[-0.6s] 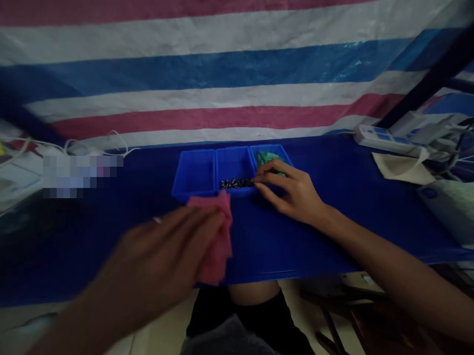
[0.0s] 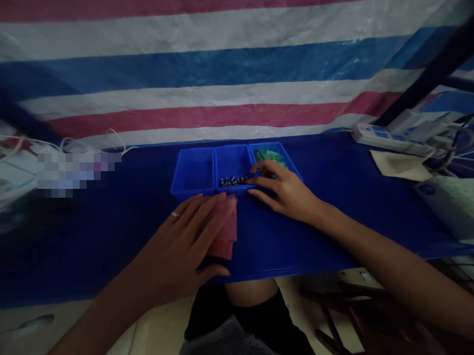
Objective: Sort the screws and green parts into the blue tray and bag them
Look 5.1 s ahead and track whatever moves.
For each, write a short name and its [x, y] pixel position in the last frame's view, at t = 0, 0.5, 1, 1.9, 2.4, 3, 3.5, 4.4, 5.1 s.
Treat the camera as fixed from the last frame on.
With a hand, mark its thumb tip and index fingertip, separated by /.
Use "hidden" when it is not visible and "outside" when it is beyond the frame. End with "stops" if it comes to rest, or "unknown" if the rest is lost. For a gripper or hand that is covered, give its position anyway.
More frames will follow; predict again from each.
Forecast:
stack of pink plastic bags: [221, 229] [210, 226] [210, 226] [213, 224] [198, 221] [211, 224] [226, 224] [218, 219] [225, 217]
left hand: [231, 262]/[234, 201] [217, 189]/[224, 182] [210, 181]/[212, 176] [198, 223]/[196, 221] [183, 222]/[181, 202] [212, 257]/[202, 206] [235, 255]/[224, 203] [257, 236]/[262, 209] [268, 234]/[269, 216]
right hand: [250, 191]/[244, 185] [251, 192]/[246, 185] [252, 188]/[247, 177] [220, 251]/[233, 238] [211, 253]/[213, 232] [216, 267]/[215, 210] [244, 260]/[241, 220] [278, 237]/[265, 217] [284, 236]/[275, 216]

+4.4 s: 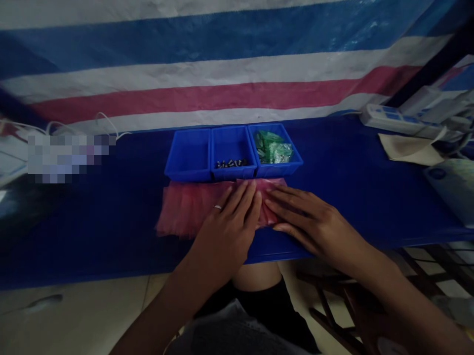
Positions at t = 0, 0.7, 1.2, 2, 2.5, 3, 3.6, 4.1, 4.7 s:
stack of pink plastic bags: [213, 205] [221, 203] [231, 203] [233, 204] [242, 197] [242, 195] [242, 197] [242, 197] [235, 203]
left hand: [254, 221]/[260, 195] [265, 220]/[267, 202] [221, 229]/[232, 208] [197, 245]/[204, 214] [180, 209]/[172, 191] [181, 214]/[177, 201] [177, 206]/[174, 199] [181, 204]/[174, 193] [188, 228]/[196, 203]
right hand: [275, 222]/[262, 203] [281, 222]/[273, 202] [281, 220]/[268, 203] [266, 225]/[255, 206] [207, 230]/[189, 214] [207, 228]/[190, 217] [195, 225]/[189, 211] [200, 223]/[188, 210] [270, 218]/[257, 195]

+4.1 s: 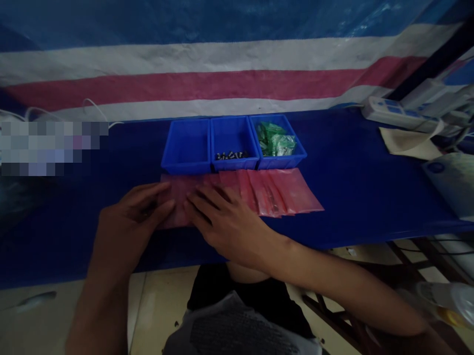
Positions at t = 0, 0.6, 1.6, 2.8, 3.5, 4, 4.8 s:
stack of pink plastic bags: [242, 191] [236, 197] [235, 197] [233, 196] [240, 194] [243, 193] [238, 197]
left hand: [179, 199]/[170, 187] [186, 223]/[195, 197] [228, 216]/[234, 189] [222, 218]/[210, 181] [228, 214]/[240, 199] [230, 216]/[239, 196] [214, 162]/[218, 167]
right hand: [199, 218]/[186, 205] [272, 212]/[259, 188] [256, 214]/[238, 194] [243, 211]/[237, 194] [290, 208]/[271, 192] [280, 209]/[269, 191] [204, 136]/[227, 161]

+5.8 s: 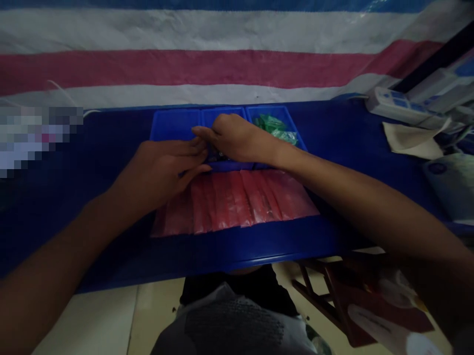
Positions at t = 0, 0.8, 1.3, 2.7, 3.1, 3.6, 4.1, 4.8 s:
handful of dark screws: [219, 153] [225, 172] [230, 188] stops
left hand: [208, 164]/[211, 160] [202, 173]/[212, 160] [202, 168]/[213, 161] [207, 165]/[212, 160] [203, 163]/[211, 156] [208, 165]/[212, 158] [208, 162]/[203, 168] [205, 164]/[210, 159]
right hand: [194, 133]/[209, 151] [185, 185]/[214, 191] [196, 158]/[223, 165] [198, 128]/[211, 147] [192, 198]/[211, 201] [207, 183]/[232, 168] [189, 157]/[181, 160] [206, 161]/[219, 162]

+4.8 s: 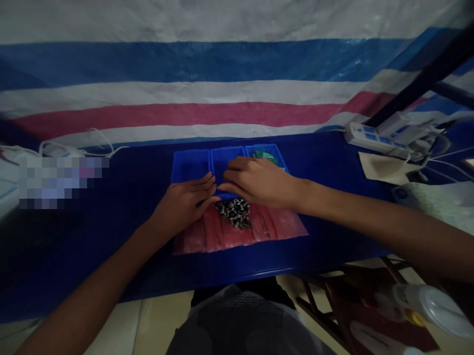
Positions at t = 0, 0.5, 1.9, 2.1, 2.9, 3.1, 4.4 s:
bunch of green part packets: [265, 157] [265, 157] [265, 157] [265, 157] [269, 174] [276, 166] [200, 227]
left hand: [218, 195]/[221, 190] [211, 194]/[220, 189] [220, 200]/[222, 188] [221, 200]/[223, 188] [220, 200]/[223, 189] [222, 200]/[225, 177] [185, 260]/[203, 243]
right hand: [219, 193]/[227, 191] [198, 202]/[227, 208] [254, 192]/[248, 191] [255, 191]/[249, 190] [271, 178]/[261, 175] [278, 169]/[267, 166] [217, 226]/[204, 224]

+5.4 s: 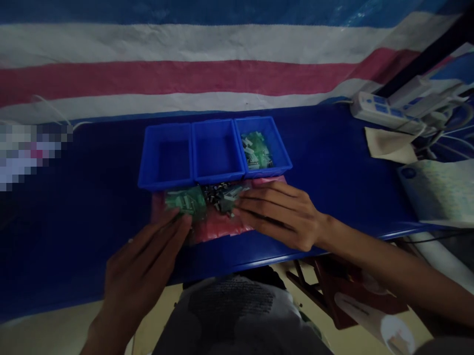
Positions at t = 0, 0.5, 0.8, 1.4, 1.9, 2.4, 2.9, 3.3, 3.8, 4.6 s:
bunch of green part packets: [256, 150] [256, 150] [256, 150] [256, 150] [261, 206] [278, 204] [256, 200] [260, 198] [258, 202] [258, 202]
single green part packet: hidden hidden hidden hidden [258, 158] [258, 158] [258, 158] [258, 158] [258, 158] [242, 134]
left hand: [172, 238]/[195, 223] [206, 252]/[219, 240] [213, 238]/[222, 225] [196, 235]/[209, 227] [214, 222]/[226, 209] [238, 221]/[250, 209] [248, 246]/[263, 231] [235, 256]/[258, 243] [171, 248]/[189, 238] [155, 231]/[161, 218]
right hand: [244, 219]/[233, 219] [218, 230]/[210, 210] unknown

